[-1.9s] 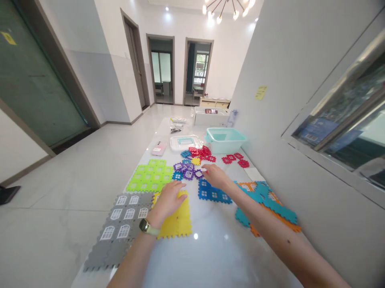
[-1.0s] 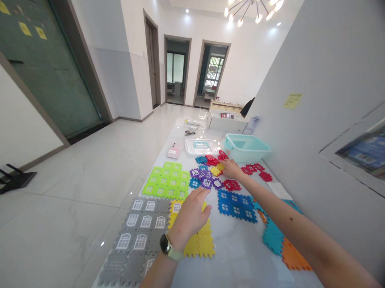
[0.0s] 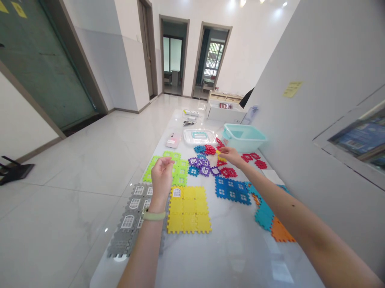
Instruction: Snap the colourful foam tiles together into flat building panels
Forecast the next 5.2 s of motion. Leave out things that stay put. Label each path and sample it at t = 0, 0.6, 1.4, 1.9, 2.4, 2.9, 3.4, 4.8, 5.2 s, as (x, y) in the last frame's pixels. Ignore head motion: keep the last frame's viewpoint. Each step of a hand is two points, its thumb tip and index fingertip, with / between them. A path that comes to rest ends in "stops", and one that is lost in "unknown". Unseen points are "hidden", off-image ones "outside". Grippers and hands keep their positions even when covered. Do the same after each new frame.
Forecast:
yellow square tile: (219, 153) (224, 159) (192, 241) (176, 245) (174, 244) (178, 249) stops
yellow square tile: hidden hidden (204, 252) (189, 269) (188, 271) (207, 240) (207, 242) (209, 252) (209, 252)
left hand: (173, 162)/(171, 160) (180, 165)/(179, 163) (188, 207)/(195, 192) (189, 209)/(197, 192) (188, 208)/(197, 192) (188, 208)/(197, 192) (188, 208)/(197, 192) (186, 179)/(192, 171) (202, 192)/(208, 186)
right hand: (220, 156)/(218, 151) (226, 162)/(219, 158) (201, 242)/(192, 229) (182, 258)/(175, 249) (184, 264)/(174, 250) (207, 255)/(200, 233) (210, 255)/(202, 240) (227, 215)/(221, 200) (219, 228)/(209, 215)

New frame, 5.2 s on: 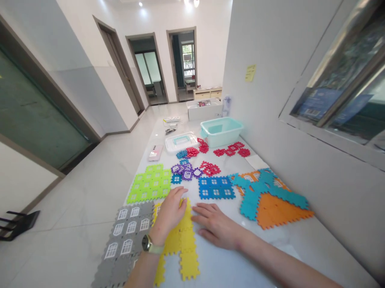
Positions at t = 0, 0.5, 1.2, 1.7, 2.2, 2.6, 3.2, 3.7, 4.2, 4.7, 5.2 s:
blue window tile: (176, 179) (178, 180) (191, 186) (202, 203) (203, 205) (203, 205) (204, 209) stops
blue window tile: (182, 154) (182, 154) (182, 154) (182, 154) (182, 154) (182, 154) (182, 154) (182, 154) (185, 156) (212, 195) (215, 207)
blue window tile panel: (216, 188) (216, 188) (207, 185) (211, 186) (210, 189) stops
left hand: (184, 200)/(190, 191) (181, 184)/(178, 179) (193, 187)/(192, 180) (201, 197)/(199, 197) (203, 200)/(201, 200) (201, 201)/(201, 200) (200, 202)/(203, 206) (199, 203)/(202, 208) (200, 207)/(204, 207) (203, 207)/(207, 202) (204, 208)/(212, 202)
right hand: (202, 233)/(192, 222) (218, 207)/(211, 198) (215, 195)/(208, 187) (211, 203)/(203, 199) (211, 209)/(203, 202) (212, 207)/(203, 203) (210, 209)/(205, 208) (187, 159)/(184, 156) (185, 158)/(184, 157) (219, 196)/(211, 195) (221, 217)/(216, 210)

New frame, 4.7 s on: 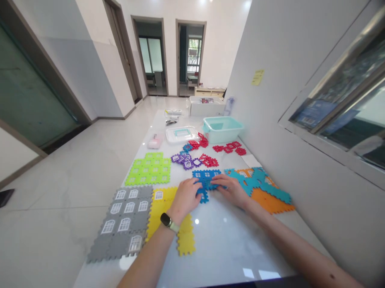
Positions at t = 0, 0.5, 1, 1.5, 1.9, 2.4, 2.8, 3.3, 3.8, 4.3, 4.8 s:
blue window tile: (209, 185) (212, 196) (212, 196) (210, 197) (214, 196) (210, 193) stops
blue window tile: (188, 147) (188, 147) (188, 147) (188, 147) (188, 147) (188, 147) (185, 149) (220, 191) stops
left hand: (200, 194)/(204, 191) (202, 195)/(209, 190) (201, 195)/(210, 190) (202, 194)/(210, 193) (211, 199)/(210, 196) (215, 205)/(213, 190) (213, 199)/(211, 183) (211, 197)/(209, 183) (211, 198)/(210, 184) (210, 198)/(210, 184) (195, 163)/(195, 160)
right hand: (217, 185)/(209, 184) (217, 204)/(212, 198) (219, 202)/(211, 199) (217, 202)/(209, 201) (216, 192)/(212, 194) (193, 152)/(183, 144) (190, 149)/(185, 149) (227, 194)/(219, 189) (228, 197)/(217, 190) (223, 200)/(215, 192) (216, 201)/(213, 192)

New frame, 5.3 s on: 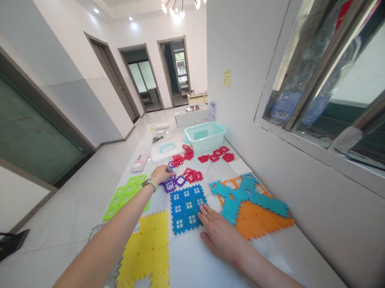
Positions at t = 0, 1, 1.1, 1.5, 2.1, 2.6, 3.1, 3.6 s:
blue window tile: (169, 170) (177, 201) (182, 211) (179, 213) (186, 220) (187, 227) (189, 229) (192, 228)
left hand: (175, 175)/(172, 175) (183, 200)/(180, 199) (187, 210)/(185, 208) (186, 214)/(185, 212) (190, 222)/(191, 219) (188, 229)/(189, 216) (190, 228)/(190, 217) (191, 231)/(191, 217)
right hand: (204, 234)/(197, 215) (202, 217)/(195, 208) (201, 215)/(194, 207) (205, 220)/(193, 210) (198, 235)/(187, 226) (197, 237)/(189, 227) (198, 237)/(191, 236) (199, 235)/(195, 237)

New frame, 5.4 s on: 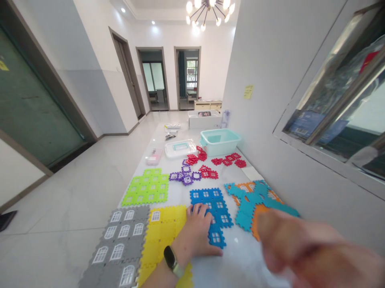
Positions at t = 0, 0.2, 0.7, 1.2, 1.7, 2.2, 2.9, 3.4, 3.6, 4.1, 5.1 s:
blue window tile: (216, 238) (216, 238) (204, 217) (198, 206) (186, 190) (173, 186) hidden hidden hidden hidden hidden
blue window tile panel: (210, 207) (210, 207) (210, 195) (206, 189) (201, 180) (190, 185) (195, 176) (191, 175) (187, 179) (186, 179) (181, 180)
bunch of magenta window tiles: (208, 172) (208, 172) (208, 172) (208, 172) (214, 169) (215, 178) (222, 188) (217, 197) (209, 208) (209, 208) (216, 215)
pile of purple window tiles: (185, 175) (185, 175) (185, 175) (185, 175) (183, 171) (181, 168) (182, 164) (179, 165) stops
left hand: (223, 260)/(213, 225) (224, 261)/(214, 226) (204, 227)/(205, 207) (188, 221)/(184, 198) (157, 233)/(146, 215) (158, 235)/(148, 218) (159, 237)/(148, 218) (160, 237)/(149, 218) (160, 235)/(149, 217) (159, 234)/(149, 217) (210, 227)/(208, 202)
right hand: (290, 271)/(258, 266) (219, 192)/(209, 190) (212, 198)/(208, 188) (207, 195)/(208, 183) (199, 186)/(205, 177) (190, 192)/(185, 181) (192, 180)/(196, 173) (187, 182)/(189, 171) (185, 186)/(183, 172) (188, 187)/(190, 178) (225, 201)/(215, 193)

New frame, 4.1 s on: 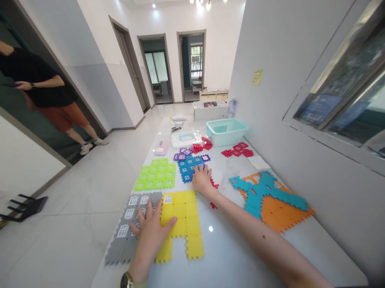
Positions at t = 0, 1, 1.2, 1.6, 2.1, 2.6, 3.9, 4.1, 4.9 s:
bunch of magenta window tiles: (214, 193) (222, 195) (232, 195) (235, 192) (227, 190) (225, 185) (223, 187) (221, 183) (223, 186)
left hand: (170, 215)/(160, 201) (217, 210)/(214, 189) (217, 210)/(219, 194) (213, 204)/(219, 194) (217, 201)/(218, 194) (210, 185)/(211, 191) (214, 194)/(215, 181) (211, 189)/(205, 176) (209, 182)/(202, 180)
right hand: (195, 176)/(197, 167) (231, 188)/(221, 181) (231, 182)/(222, 177) (232, 176)/(223, 173) (220, 199)/(217, 195) (219, 187)/(215, 186) (217, 188)/(217, 193) (220, 183)/(218, 186) (213, 192)/(212, 178)

